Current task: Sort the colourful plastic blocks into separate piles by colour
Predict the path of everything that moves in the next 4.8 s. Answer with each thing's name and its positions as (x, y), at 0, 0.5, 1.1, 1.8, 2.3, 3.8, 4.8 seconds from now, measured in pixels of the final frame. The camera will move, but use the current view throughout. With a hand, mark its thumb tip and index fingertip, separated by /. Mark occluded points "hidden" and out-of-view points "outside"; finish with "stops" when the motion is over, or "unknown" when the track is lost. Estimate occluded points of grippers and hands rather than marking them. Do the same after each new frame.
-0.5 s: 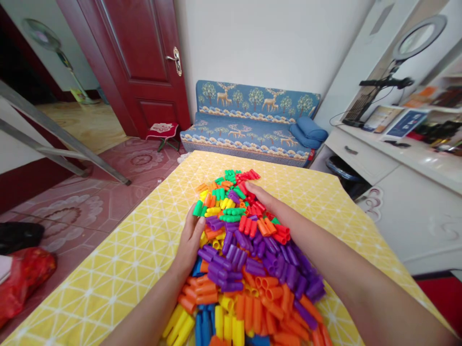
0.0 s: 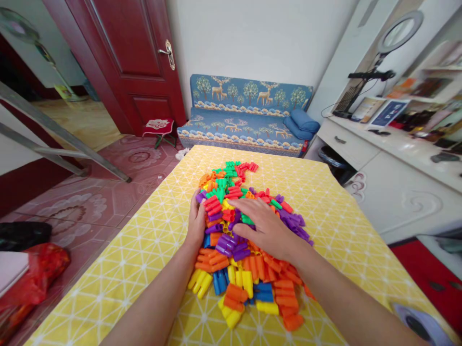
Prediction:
pile of colourful plastic blocks: (242, 245) (242, 239) (233, 244) (232, 255) (234, 247) (232, 250) (233, 232)
left hand: (204, 200)/(202, 189) (208, 203)/(207, 194) (221, 211)/(219, 189) (234, 242)/(236, 197) (212, 207)/(203, 188) (200, 315)/(201, 268) (202, 212)/(202, 197)
right hand: (234, 227)/(229, 203) (279, 226)/(285, 214) (239, 209)/(247, 188) (248, 211)/(248, 187) (261, 192)/(267, 186) (272, 325)/(281, 273) (281, 216)/(282, 200)

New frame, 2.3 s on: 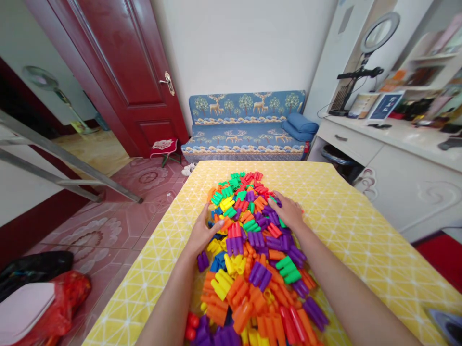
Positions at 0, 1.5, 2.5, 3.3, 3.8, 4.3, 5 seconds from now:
pile of colourful plastic blocks: (249, 259) (247, 263) (246, 245) (245, 225) (245, 230) (240, 228) (245, 233)
left hand: (223, 221)/(212, 203) (224, 334)/(219, 284) (215, 228)/(212, 213) (241, 236)/(234, 211) (223, 192)/(224, 193) (226, 176)/(224, 173) (238, 195)/(235, 186)
right hand: (268, 200)/(273, 193) (298, 341)/(299, 282) (290, 224)/(290, 207) (264, 232)/(264, 211) (270, 187)/(262, 189) (256, 167)/(257, 166) (254, 190)/(253, 182)

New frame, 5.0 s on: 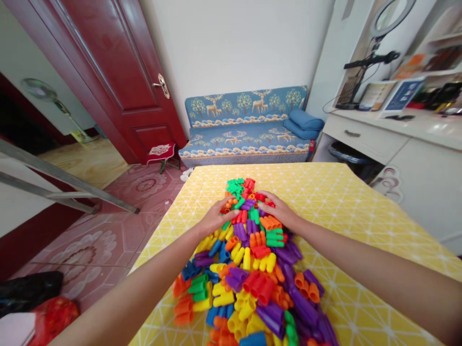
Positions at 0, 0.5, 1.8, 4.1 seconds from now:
pile of colourful plastic blocks: (249, 261) (247, 263) (258, 317) (259, 314)
left hand: (238, 210)/(235, 198) (241, 221)/(247, 222) outside/(211, 285) outside
right hand: (258, 203)/(256, 192) (268, 198)/(258, 213) (323, 329)/(304, 268) unknown

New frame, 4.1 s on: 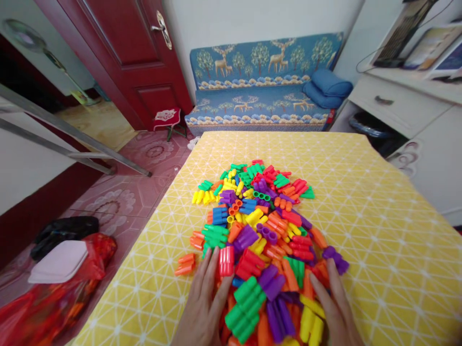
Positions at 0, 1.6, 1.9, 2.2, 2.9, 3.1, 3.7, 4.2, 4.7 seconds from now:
pile of colourful plastic blocks: (260, 245) (236, 230) (228, 236) (227, 246) (219, 238) (217, 235) (222, 229) (238, 235) (246, 237)
left hand: (233, 312)/(234, 275) (212, 197)/(209, 185) (212, 198)/(207, 186) (188, 216)/(189, 200) (192, 288)/(183, 249) (167, 263)/(159, 233) (190, 187)/(178, 177) (242, 184)/(238, 173) (261, 190)/(268, 182)

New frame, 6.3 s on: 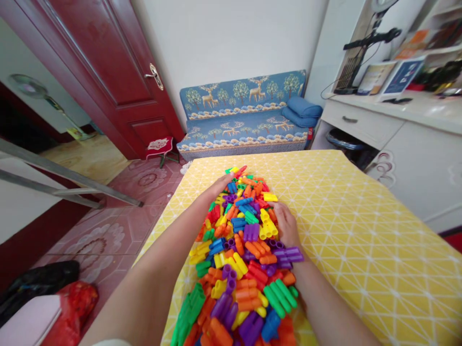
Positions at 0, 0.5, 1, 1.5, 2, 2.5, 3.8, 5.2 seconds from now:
pile of colourful plastic blocks: (240, 255) (236, 299) (244, 283) (247, 279) (251, 285) (251, 287) (249, 286) (247, 264)
left hand: (234, 171)/(237, 174) outside/(175, 292) outside (207, 236)/(205, 211) (231, 235)/(221, 212) (229, 235)/(225, 215) (230, 236)/(224, 216) (235, 218)/(227, 201)
right hand: (278, 205)/(268, 202) (299, 212)/(290, 207) outside (297, 230)/(289, 215) (265, 223)/(276, 205) (261, 231)/(262, 212) (266, 238)/(267, 218) (252, 195)/(253, 184)

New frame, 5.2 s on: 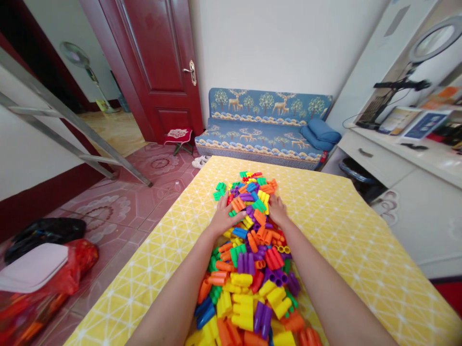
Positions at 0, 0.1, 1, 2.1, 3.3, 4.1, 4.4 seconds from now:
pile of colourful plastic blocks: (247, 258) (246, 258) (243, 262) (241, 272) (243, 245) (240, 264) (240, 263)
left hand: (245, 216)/(241, 200) (245, 217)/(241, 202) (230, 248)/(223, 223) outside (211, 222)/(211, 209) (221, 236)/(225, 224) (220, 237)/(225, 225)
right hand: (262, 200)/(264, 191) (260, 203)/(259, 193) (262, 246)/(275, 225) outside (270, 218)/(271, 204) (286, 252)/(292, 240) (287, 251)/(291, 237)

